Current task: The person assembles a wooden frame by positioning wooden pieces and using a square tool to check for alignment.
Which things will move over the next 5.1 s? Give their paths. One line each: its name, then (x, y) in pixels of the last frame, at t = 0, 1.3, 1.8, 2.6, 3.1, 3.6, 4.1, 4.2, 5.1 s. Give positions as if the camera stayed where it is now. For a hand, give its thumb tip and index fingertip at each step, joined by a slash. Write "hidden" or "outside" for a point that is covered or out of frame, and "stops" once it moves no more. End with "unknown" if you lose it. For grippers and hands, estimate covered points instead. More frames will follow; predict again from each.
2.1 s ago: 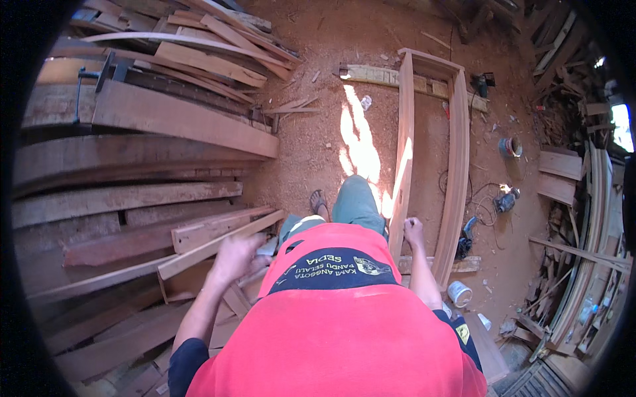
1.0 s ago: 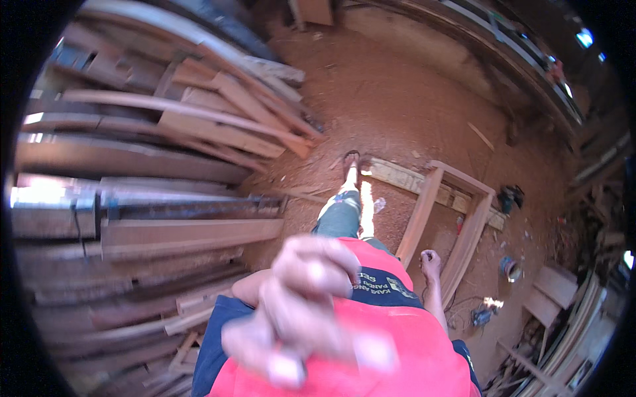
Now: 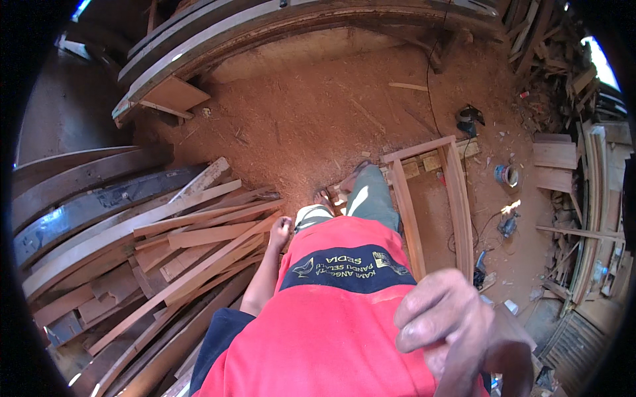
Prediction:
left hand: (288, 219)/(290, 221) (302, 136)/(304, 141) (271, 74)/(272, 80) (306, 56)/(301, 61) (395, 44)/(390, 47) (389, 77)/(388, 77) (360, 112)/(363, 110) (357, 112)/(361, 110) (402, 89)/(404, 82)

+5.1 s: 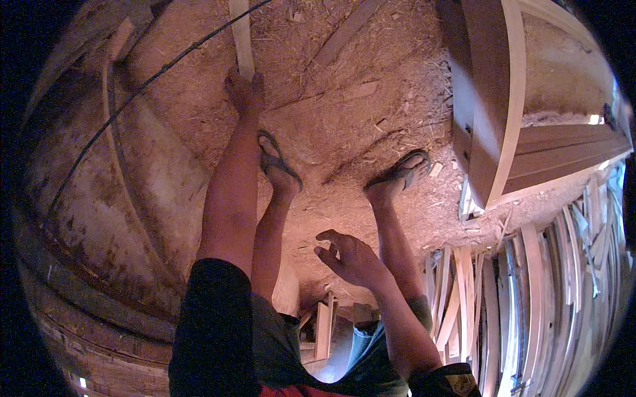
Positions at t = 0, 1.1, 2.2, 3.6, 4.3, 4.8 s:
long rectangular wooden frame: (561, 94) (561, 94) (561, 94) (561, 94) (561, 94) (537, 135)
pale flat wooden strip: (241, 35) (298, 115) (379, 173) (384, 175) (370, 184) (344, 193)
left hand: (252, 74)/(230, 70) (303, 168)/(287, 154) outside outside (475, 129)/(504, 114) (487, 124)/(496, 122)
right hand: (315, 252)/(319, 239) (309, 255)/(311, 238) (347, 221)/(346, 209) (353, 218)/(351, 204) (349, 221)/(353, 206) (328, 216)/(336, 208)

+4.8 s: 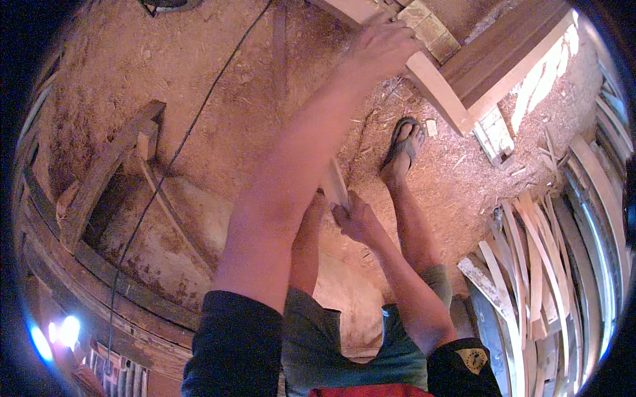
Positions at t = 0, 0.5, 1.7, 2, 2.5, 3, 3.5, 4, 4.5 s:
long rectangular wooden frame: (467, 25) (409, 14) (417, 15) (415, 9) (417, 3) (417, 3) outside (417, 1) (421, 2)
pale flat wooden strip: (334, 181) (321, 164) (321, 169) (315, 168) (316, 171) (311, 165) (317, 164) (321, 160) (318, 167)
left hand: (405, 55)/(414, 48) (301, 24)/(286, 9) outside outside outside/(241, 2) (287, 138)/(272, 134) outside/(279, 1) outside/(290, 8) outside

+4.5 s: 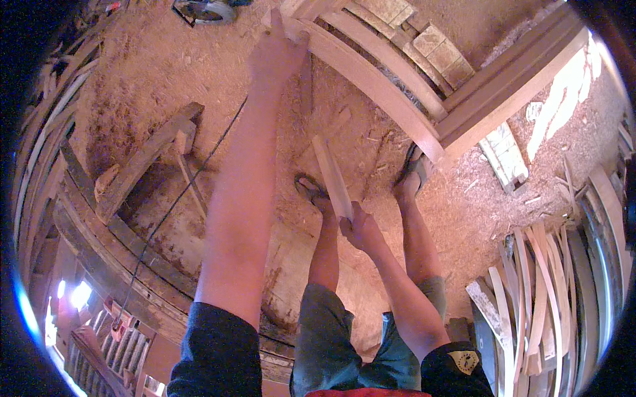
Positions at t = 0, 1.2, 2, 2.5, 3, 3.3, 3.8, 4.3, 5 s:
long rectangular wooden frame: (442, 30) outside stops
pale flat wooden strip: (333, 180) (328, 172) (412, 217) (474, 272) (502, 308) (513, 312) (577, 294) hidden (532, 243)
left hand: (309, 33)/(279, 13) (418, 153)/(411, 117) (421, 195)/(424, 162) (308, 298)/(300, 274) (291, 303)/(283, 285) (302, 304)/(296, 286) (577, 360)/(582, 329) unknown
right hand: (342, 218)/(353, 201) (333, 222)/(343, 205) (405, 253)/(407, 242) (459, 293)/(468, 288) (477, 332)/(487, 322) (495, 322)/(493, 322) (567, 314)/(571, 308) unknown

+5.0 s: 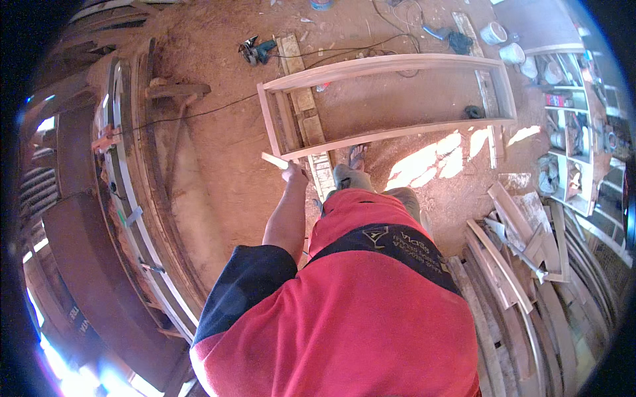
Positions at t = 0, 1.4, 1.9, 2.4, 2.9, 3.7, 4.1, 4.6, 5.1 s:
long rectangular wooden frame: (396, 101) (396, 101) (396, 101) (396, 101) (396, 101) (401, 97) (407, 100) (420, 97) (443, 94)
pale flat wooden strip: (280, 164) (485, 209) (482, 217) (521, 163) (538, 149) (507, 139) (511, 137) (515, 143) (527, 136)
left hand: (288, 157)/(294, 161) (411, 136)/(403, 134) (486, 100)/(480, 96) (484, 99)/(475, 95) (529, 92)/(525, 87) (465, 62)/(461, 54) (470, 62)/(465, 57) (477, 62)/(474, 56) (504, 61)/(497, 55)
right hand: (436, 238)/(436, 241) (484, 226)/(480, 228) (486, 219)/(482, 221) (522, 176)/(520, 179) (531, 156)/(528, 162) (496, 118)/(499, 131) (502, 117)/(502, 126) (500, 124)/(502, 132) (521, 125)/(518, 133)

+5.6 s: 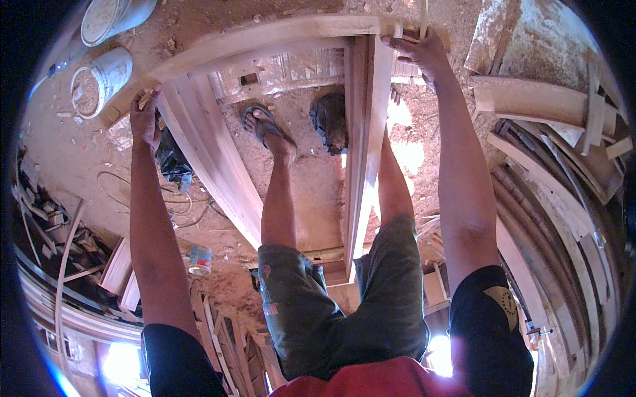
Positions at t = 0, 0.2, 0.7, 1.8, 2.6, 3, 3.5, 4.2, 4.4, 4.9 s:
long rectangular wooden frame: (293, 149) (289, 155) (294, 155) (293, 154) (296, 160) (303, 166) stops
pale flat wooden strip: (424, 15) (437, 4) outside outside outside outside (222, 127) (195, 92) (198, 78) (189, 87)
left hand: (155, 89)/(146, 90) (158, 92)/(148, 91) (139, 95)/(148, 90) (269, 45)/(256, 15) (291, 55)/(276, 30) (284, 103)/(250, 73) (280, 238)/(261, 233) (276, 245)/(272, 237) (278, 247)/(276, 239) (302, 250)/(296, 243)
right hand: (385, 39)/(400, 30) (391, 35)/(407, 29) (416, 19)/(415, 26) (401, 15)/(408, 14) (392, 29)/(409, 30) (382, 47)/(396, 32) (273, 104)/(264, 87) (252, 70)/(225, 60) (259, 82)/(243, 61) (252, 106)/(242, 95)

